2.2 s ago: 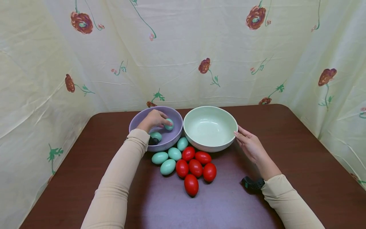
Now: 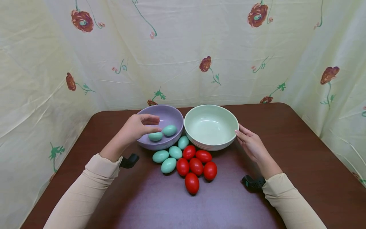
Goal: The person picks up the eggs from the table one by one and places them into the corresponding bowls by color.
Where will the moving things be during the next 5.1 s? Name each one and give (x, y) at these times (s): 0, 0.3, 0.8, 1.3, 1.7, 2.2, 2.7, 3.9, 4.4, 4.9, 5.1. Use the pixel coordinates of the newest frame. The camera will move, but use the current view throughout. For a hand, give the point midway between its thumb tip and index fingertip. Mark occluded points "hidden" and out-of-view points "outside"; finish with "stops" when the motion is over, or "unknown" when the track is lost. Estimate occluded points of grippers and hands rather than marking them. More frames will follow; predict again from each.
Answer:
red egg: (192, 183) (192, 183) (192, 183) (192, 183) (192, 183) (192, 183) (193, 183) (193, 188) (193, 190) stops
left hand: (159, 125) (160, 135) (169, 153) (185, 166) (193, 176) (195, 181) (195, 183) (196, 188) (196, 191) stops

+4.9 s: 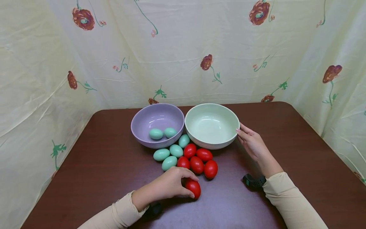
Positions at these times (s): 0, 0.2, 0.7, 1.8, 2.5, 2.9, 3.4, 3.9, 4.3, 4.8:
red egg: (193, 189) (193, 190) (193, 181) (200, 135) (206, 117) (208, 109) (210, 103) (215, 100) (218, 100) (218, 105)
left hand: (196, 191) (196, 192) (196, 182) (202, 134) (208, 114) (209, 106) (211, 100) (217, 98) (220, 96) (220, 102)

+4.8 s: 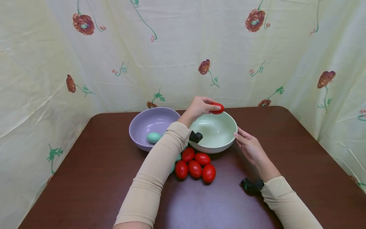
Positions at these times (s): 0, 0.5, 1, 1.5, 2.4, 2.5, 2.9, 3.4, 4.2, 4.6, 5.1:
red egg: (216, 108) (216, 114) (217, 118) (213, 121) (212, 130) (212, 130) (211, 132) (211, 135) (210, 135) (213, 132) (214, 131)
left hand: (217, 105) (218, 111) (219, 116) (216, 121) (212, 128) (212, 129) (211, 131) (210, 133) (209, 132) (207, 127) (205, 129)

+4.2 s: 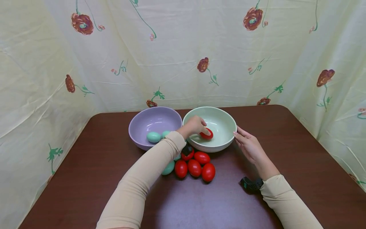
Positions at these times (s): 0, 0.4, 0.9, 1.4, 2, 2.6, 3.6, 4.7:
left hand: (207, 131) (205, 126) (203, 128) (208, 148) (213, 163) (212, 168) (211, 171) (213, 175)

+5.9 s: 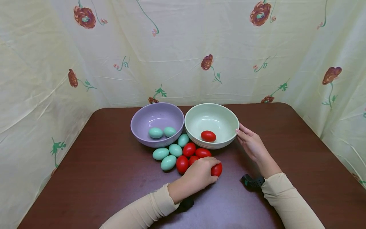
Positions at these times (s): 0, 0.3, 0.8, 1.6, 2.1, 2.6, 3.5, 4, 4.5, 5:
red egg: (216, 169) (214, 162) (212, 145) (209, 124) (210, 119) (210, 116) (209, 118) (209, 120) (209, 123) (209, 125)
left hand: (218, 171) (218, 164) (215, 145) (211, 122) (212, 116) (211, 113) (210, 115) (210, 117) (211, 122) (211, 124)

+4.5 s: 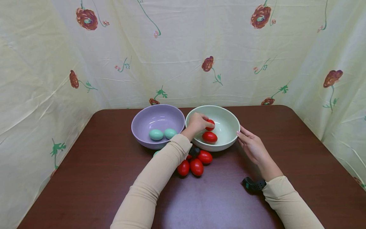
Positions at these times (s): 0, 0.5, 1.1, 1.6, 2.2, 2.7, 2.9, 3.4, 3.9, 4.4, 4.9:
left hand: (211, 123) (211, 126) (210, 127) (210, 122) (197, 125) (178, 138) (171, 144) (167, 158) (168, 161) (169, 163) (170, 165)

